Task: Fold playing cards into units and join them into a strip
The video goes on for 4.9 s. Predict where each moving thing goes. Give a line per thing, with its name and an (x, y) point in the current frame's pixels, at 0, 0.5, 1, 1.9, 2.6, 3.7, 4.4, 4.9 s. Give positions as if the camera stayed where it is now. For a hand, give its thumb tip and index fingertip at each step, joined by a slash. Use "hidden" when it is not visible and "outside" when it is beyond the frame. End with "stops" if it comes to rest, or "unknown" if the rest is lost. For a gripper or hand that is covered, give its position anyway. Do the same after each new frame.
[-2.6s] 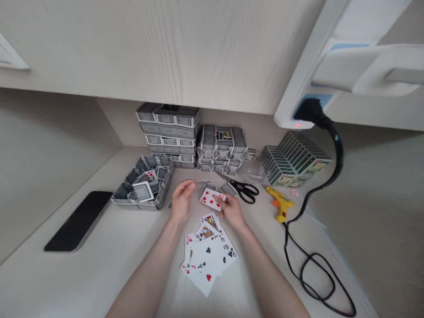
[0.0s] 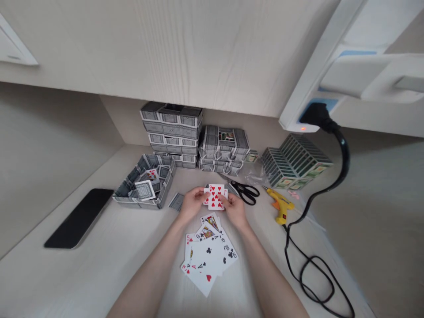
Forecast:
left hand: (211, 194)/(210, 192) (211, 194)/(210, 191) (211, 194)/(212, 191) (212, 194)/(212, 191) (216, 200)/(216, 197) (213, 194)/(208, 204) (212, 192)/(208, 208) (211, 192)/(209, 204)

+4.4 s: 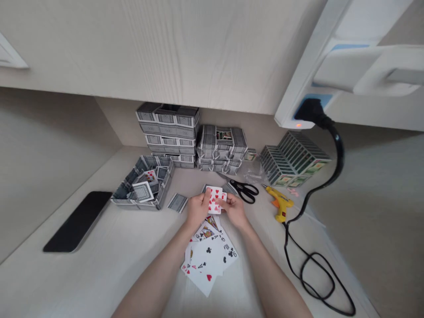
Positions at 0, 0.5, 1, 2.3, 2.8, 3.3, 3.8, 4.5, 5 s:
ten of hearts playing card: (214, 200) (214, 201) (219, 194) (216, 195) (216, 193) (221, 193) (220, 195) (221, 197) (217, 195)
seven of hearts playing card: (223, 199) (223, 199) (228, 195) (225, 195) (225, 193) (227, 191) hidden hidden (223, 191)
left hand: (211, 192)/(207, 208) (209, 192)/(208, 205) (214, 195)/(209, 204) (212, 193)/(210, 198) (212, 195)/(210, 196) (217, 201)/(217, 202) (216, 202)/(219, 201) (216, 204)/(221, 203) (211, 200)/(214, 202)
right hand: (216, 202)/(219, 201) (216, 204)/(217, 202) (222, 196)/(222, 195) (220, 197)/(219, 195) (224, 195)/(222, 196) (225, 196)/(223, 192) (227, 195)/(225, 191) (227, 196)/(225, 195) (223, 197)/(220, 196)

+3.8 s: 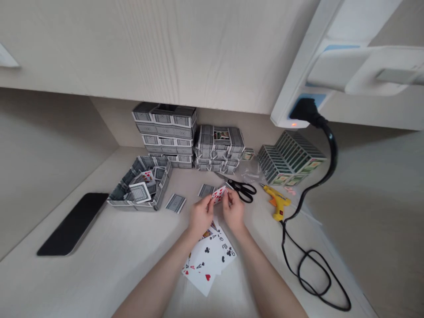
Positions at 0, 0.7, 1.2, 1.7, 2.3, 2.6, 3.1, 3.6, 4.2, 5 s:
ten of hearts playing card: (218, 194) (219, 196) (215, 194) (215, 193) (213, 194) (215, 199) (214, 199) (212, 201) (210, 198) (211, 202)
seven of hearts playing card: hidden hidden (221, 190) (222, 190) (221, 192) (222, 197) (221, 199) (218, 202) stops
left hand: (214, 201)/(217, 200) (214, 203)/(219, 202) (209, 199)/(212, 201) (210, 199)/(212, 204) (211, 195)/(211, 194) (215, 199)/(215, 198) (216, 200)/(215, 201) (209, 196)/(208, 206) (206, 193)/(208, 193) (205, 195)/(209, 192)
right hand: (225, 194)/(222, 190) (225, 195)/(222, 194) (221, 195)/(218, 195) (221, 197)/(219, 195) (227, 191)/(218, 190) (224, 190)/(214, 194) (222, 195)/(220, 205) (218, 198)/(214, 207) (213, 197)/(217, 206) (218, 195)/(217, 197)

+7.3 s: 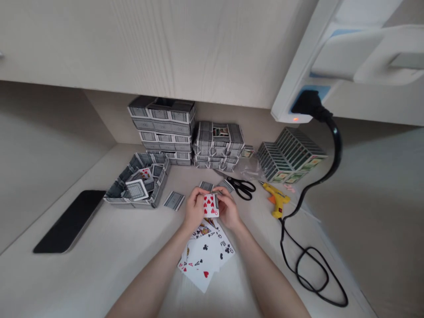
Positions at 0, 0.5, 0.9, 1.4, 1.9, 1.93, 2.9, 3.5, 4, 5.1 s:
ten of hearts playing card: (210, 206) (210, 210) (210, 206) (208, 201) (205, 206) (205, 206) (208, 208) (210, 199) (208, 204) (209, 195)
left hand: (202, 197)/(207, 196) (207, 199)/(209, 203) (207, 192)/(209, 190) (211, 193)/(212, 192) (208, 191)/(209, 194) stops
right hand: (218, 195)/(217, 193) (212, 195)/(212, 202) (218, 192)/(219, 203) (213, 195)/(208, 197) (211, 199)/(205, 198) (211, 199)/(205, 198) (213, 201)/(205, 202) (216, 194)/(216, 194) (214, 194)/(213, 192) (217, 191)/(219, 192)

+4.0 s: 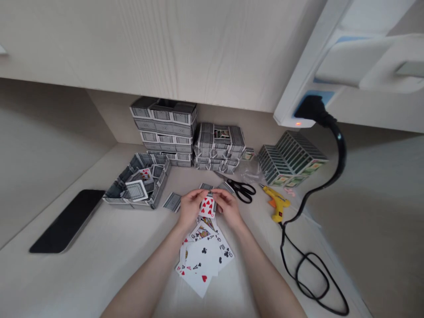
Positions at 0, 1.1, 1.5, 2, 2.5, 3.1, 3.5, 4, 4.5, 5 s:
ten of hearts playing card: (207, 207) (209, 197) (209, 206) (207, 198) (207, 200) (208, 202) (208, 204) (206, 204) (209, 209) (209, 205)
left hand: (207, 193)/(207, 192) (209, 194)/(206, 191) (207, 196)/(208, 196) (202, 192)/(206, 190) (204, 198)/(207, 198) (205, 197)/(208, 196) (205, 198)/(208, 197) (201, 197)/(206, 197) (206, 202)/(210, 202) (207, 194)/(206, 191)
right hand: (214, 196)/(213, 194) (217, 194)/(219, 194) (211, 199)/(211, 200) (213, 195)/(214, 194) (212, 196)/(214, 195) (213, 197)/(215, 195) (212, 198)/(214, 198) (218, 193)/(208, 199) (213, 198)/(207, 209) (214, 195)/(209, 205)

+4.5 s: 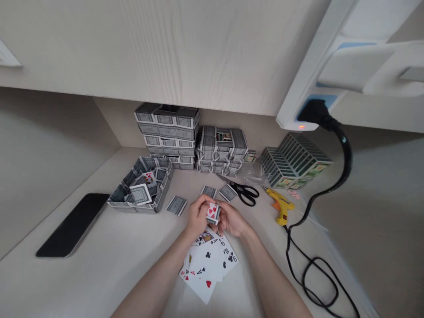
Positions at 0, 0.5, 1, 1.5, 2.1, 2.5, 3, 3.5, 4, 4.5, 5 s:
ten of hearts playing card: (213, 212) (213, 208) (212, 210) (211, 211) (210, 211) (210, 209) (211, 209) (215, 199) (216, 199) (216, 203) (215, 203)
left hand: (209, 205)/(213, 206) (210, 197)/(209, 194) (211, 199)/(214, 202) (214, 199)/(214, 201) (212, 198)/(211, 206) (212, 201)/(209, 206) (213, 204)/(212, 210) (213, 200)/(216, 198) stops
right hand: (216, 201)/(210, 213) (217, 198)/(212, 208) (215, 203)/(208, 206) (214, 203)/(209, 208) (214, 203)/(206, 209) (213, 203)/(207, 210) (214, 203)/(210, 212) (221, 201)/(214, 199) stops

